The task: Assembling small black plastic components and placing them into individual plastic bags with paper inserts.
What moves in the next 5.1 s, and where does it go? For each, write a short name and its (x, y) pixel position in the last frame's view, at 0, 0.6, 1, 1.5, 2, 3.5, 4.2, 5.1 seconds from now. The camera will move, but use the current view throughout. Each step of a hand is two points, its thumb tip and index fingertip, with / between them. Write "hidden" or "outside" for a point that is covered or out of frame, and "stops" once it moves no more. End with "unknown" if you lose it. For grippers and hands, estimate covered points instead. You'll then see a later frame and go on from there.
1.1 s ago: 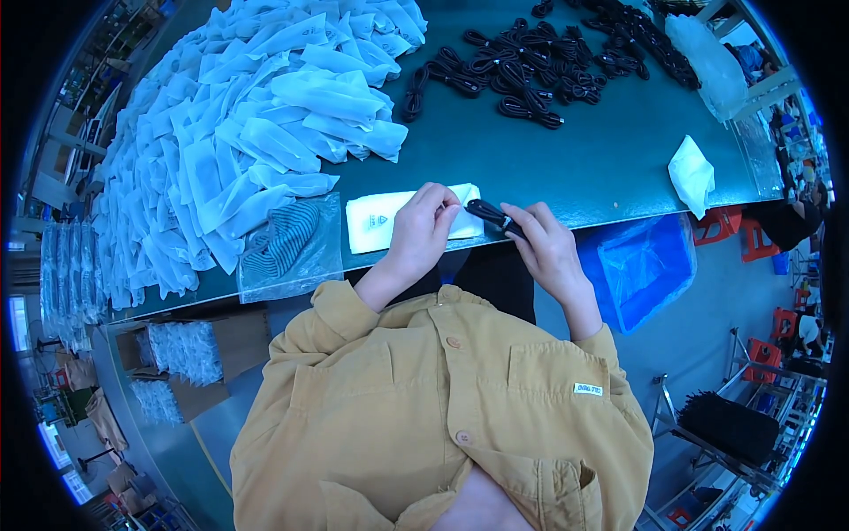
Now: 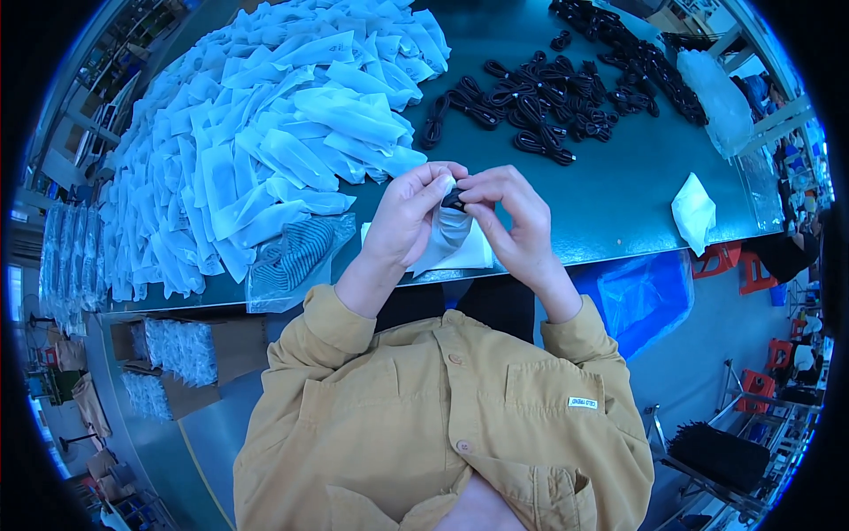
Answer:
translucent white plastic bag: (446, 236) (457, 223) (390, 134) (358, 122) (358, 122) (358, 122) hidden hidden
coiled black cable: (434, 122) (434, 122) (434, 122) (503, 162) (508, 197) (504, 267) hidden hidden
translucent white plastic bag: hidden hidden hidden (427, 244) (427, 244) (436, 222) (364, 130) (354, 123)
coiled black cable: (544, 147) (544, 147) (544, 147) (544, 147) (544, 147) (544, 147) (543, 149) (515, 247)
left hand: (446, 175)/(459, 174) (450, 180)/(470, 175) (404, 139)/(382, 120) (313, 269)/(302, 248) (311, 248)/(299, 241) (478, 256)/(474, 251) (373, 136)/(368, 120) (463, 236)/(459, 234)
right hand: (467, 213)/(463, 195) (480, 207)/(485, 198) (452, 118)/(449, 99) (513, 173)/(516, 157) (517, 204)/(517, 183) (499, 265)/(499, 244) (553, 163)/(559, 143) (533, 259)/(533, 246)

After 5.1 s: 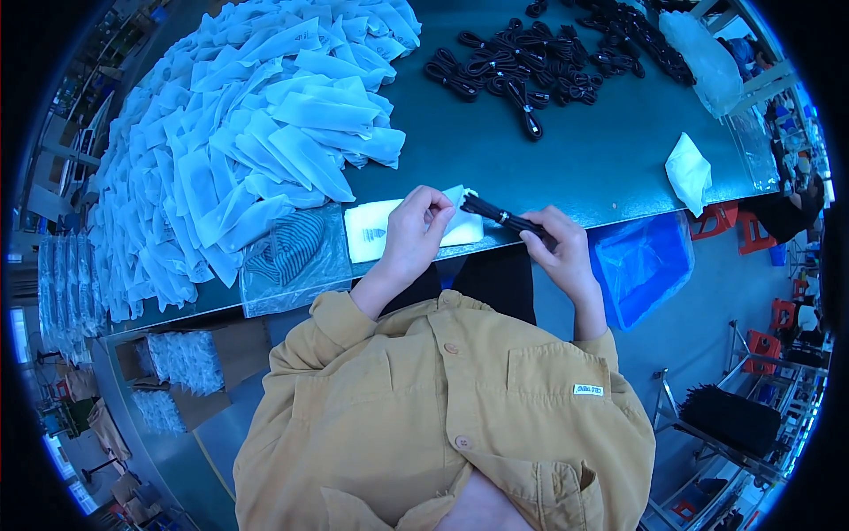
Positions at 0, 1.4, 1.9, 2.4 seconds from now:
translucent white plastic bag: (405, 223) (330, 97) (304, 109) (304, 109)
coiled black cable: (523, 112) (526, 108) (510, 157) (490, 218)
left hand: (450, 212)/(446, 211) (320, 99)/(317, 85) (458, 218)/(454, 210) (451, 211)/(449, 209)
right hand: (525, 230)/(524, 217) (524, 120)/(532, 102) (520, 170)/(522, 154) (510, 231)/(510, 212)

